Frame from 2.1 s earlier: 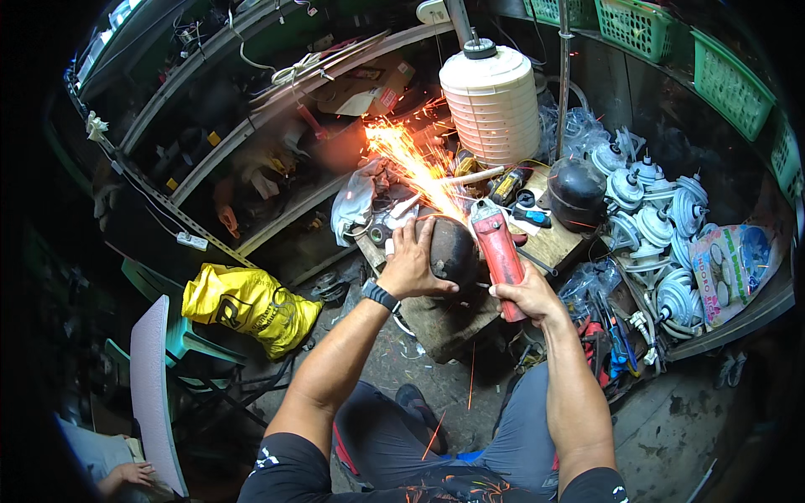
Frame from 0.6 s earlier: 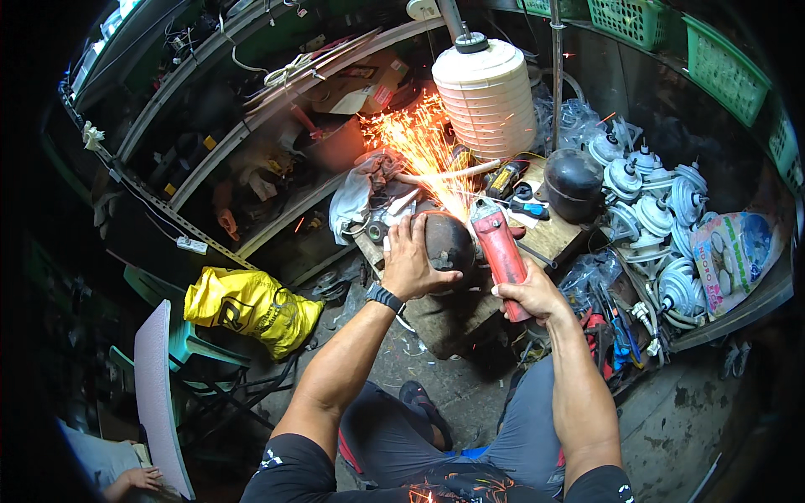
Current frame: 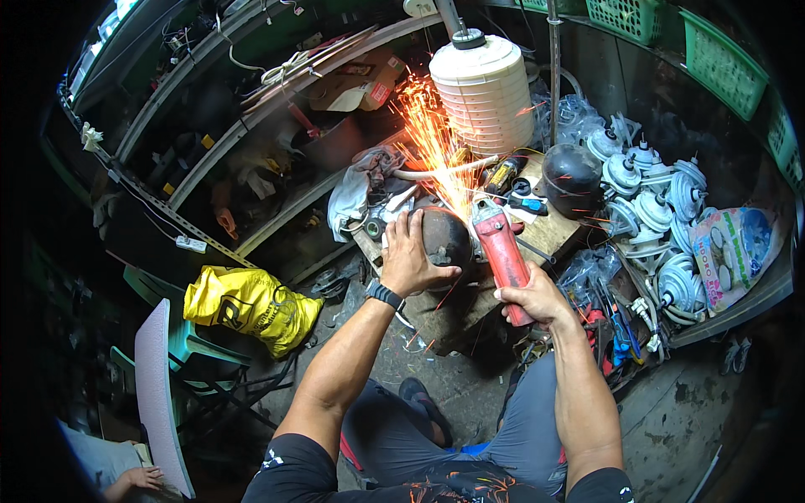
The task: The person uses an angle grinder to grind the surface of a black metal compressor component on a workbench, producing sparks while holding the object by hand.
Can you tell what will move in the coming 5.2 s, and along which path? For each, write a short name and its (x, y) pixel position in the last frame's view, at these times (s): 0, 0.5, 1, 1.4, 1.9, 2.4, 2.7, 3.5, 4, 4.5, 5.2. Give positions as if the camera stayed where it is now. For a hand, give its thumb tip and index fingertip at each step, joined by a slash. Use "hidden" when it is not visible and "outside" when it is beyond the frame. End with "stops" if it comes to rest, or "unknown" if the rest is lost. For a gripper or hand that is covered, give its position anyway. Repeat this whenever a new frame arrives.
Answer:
left hand: (454, 272)/(417, 209) (441, 282)/(422, 207) (442, 279)/(419, 208) (441, 279)/(419, 209) (443, 276)/(418, 209) stops
right hand: (496, 292)/(508, 271) (492, 288)/(504, 264) (493, 295)/(505, 274) (495, 295)/(507, 273) (493, 291)/(506, 269) (492, 300)/(505, 277) (495, 299)/(508, 276) (493, 293)/(506, 270) (486, 286)/(494, 262) (489, 294)/(503, 272) (487, 286)/(500, 266)

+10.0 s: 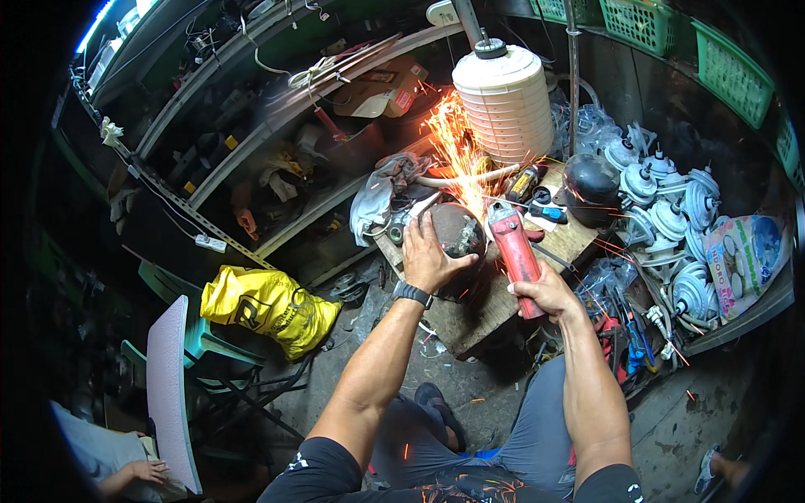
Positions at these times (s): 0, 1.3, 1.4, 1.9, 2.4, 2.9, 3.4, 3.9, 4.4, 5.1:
red angle grinder: (516, 254) (515, 256) (513, 258) (514, 252) (512, 258) (513, 255) (509, 250) (514, 260) (513, 254) (536, 245)
left hand: (473, 258)/(422, 212) (473, 257)/(423, 212) (472, 257)/(423, 212) (465, 270)/(432, 208) (465, 269)/(443, 208) (465, 269)/(443, 208) (465, 269)/(443, 207) (468, 269)/(442, 207) (467, 269)/(441, 207) (535, 312)/(524, 311)
right hand: (510, 288)/(520, 269) (507, 290)/(519, 271) (507, 293)/(518, 274) (506, 286)/(513, 269) (506, 294)/(518, 274) (506, 290)/(515, 270) (502, 282)/(510, 265) (508, 294)/(516, 275) (504, 287)/(512, 272) (527, 264)/(526, 259)

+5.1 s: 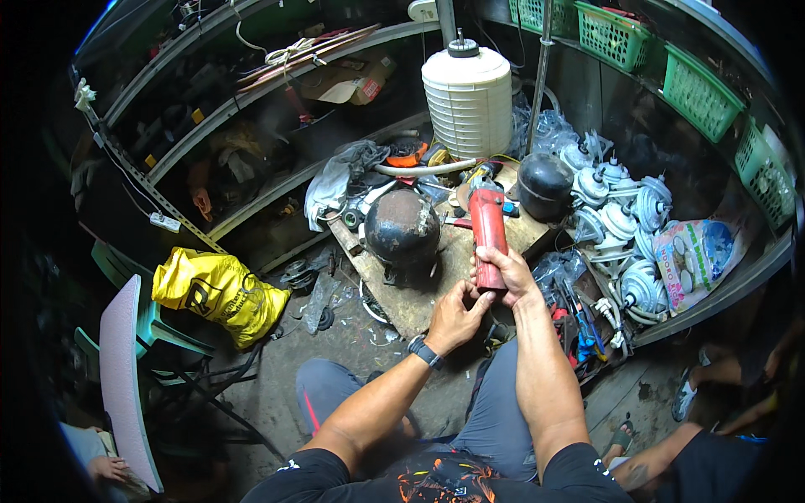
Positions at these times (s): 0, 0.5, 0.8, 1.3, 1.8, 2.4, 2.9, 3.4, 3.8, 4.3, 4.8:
red angle grinder: (489, 233) (485, 234) (474, 238) (452, 239) (442, 229) (455, 242) (462, 240) (462, 236) (480, 232) stops
left hand: (488, 296)/(476, 296) (460, 290)/(460, 272) (455, 256)/(470, 251) (459, 257)/(467, 250) (450, 255)/(454, 251) (464, 251)/(459, 240) (461, 250)/(463, 237) (462, 259)/(463, 242) (468, 264)/(480, 248) (468, 265)/(487, 257) (469, 267)/(484, 255)
right hand: (480, 250)/(479, 246) (467, 269)/(483, 246) (460, 281)/(488, 250) (451, 287)/(482, 253) (430, 259)/(472, 217) (462, 254)/(477, 222) (460, 265)/(462, 242) (452, 291)/(456, 266) (493, 281)/(470, 272) (496, 274)/(470, 284) (495, 278)/(471, 274)

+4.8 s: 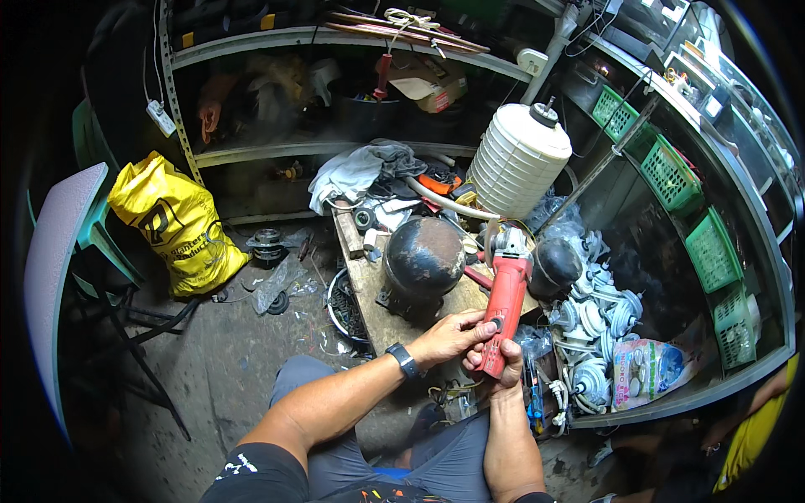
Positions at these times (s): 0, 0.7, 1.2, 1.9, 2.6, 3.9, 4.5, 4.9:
red angle grinder: (506, 299) (497, 299) (487, 296) (491, 302) (494, 304) (516, 298) stops
left hand: (494, 327)/(500, 316) (496, 321)/(500, 322) (494, 317)/(487, 313) (502, 328)/(484, 311) (493, 329)/(490, 313) (430, 275)/(418, 211) (422, 283)/(426, 213) (418, 288)/(428, 216)
right hand: (509, 343)/(484, 330) (517, 348)/(487, 341) (503, 332)/(469, 321) (505, 342)/(468, 324) (492, 348)/(462, 322) (498, 318)/(495, 309) (500, 319)/(494, 311) (497, 318)/(489, 315)

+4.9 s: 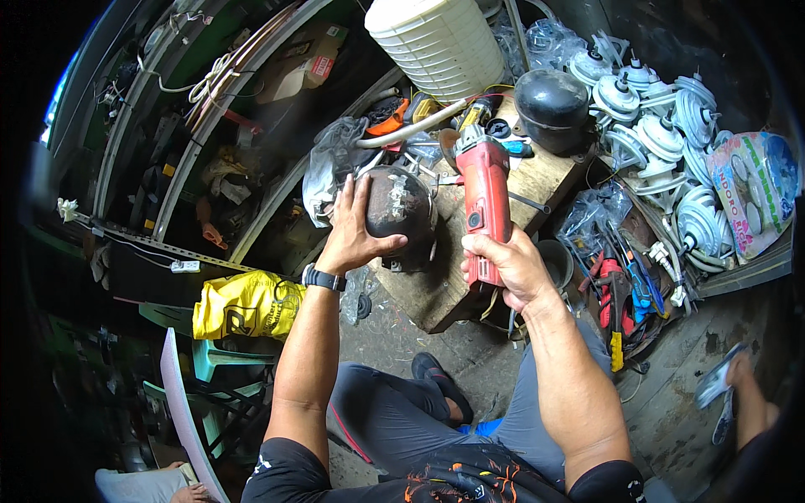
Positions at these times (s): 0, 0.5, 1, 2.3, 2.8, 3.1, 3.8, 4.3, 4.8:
red angle grinder: (485, 200) (489, 200) (501, 192) (479, 205) (477, 203) (483, 202) (472, 212) (474, 212) (484, 207)
black compressor with rusty top: (396, 209) (395, 205) (412, 229) (389, 208) (389, 208) (391, 206) (391, 210) (398, 200) (393, 203)
left hand: (402, 243)/(365, 175) (407, 230)/(367, 176) (429, 210)/(383, 164) (390, 243)/(353, 210) (389, 243)/(352, 211) (399, 243)/(359, 209) (413, 241)/(351, 203) (430, 225)/(362, 199) (415, 231)/(355, 198)
right hand: (466, 238)/(470, 233) (475, 233)/(477, 232) (492, 208)/(495, 213) (456, 233)/(464, 229) (455, 234)/(462, 230) (465, 237)/(471, 237) (459, 247)/(467, 239) (462, 251)/(472, 242) (466, 246)/(473, 240)

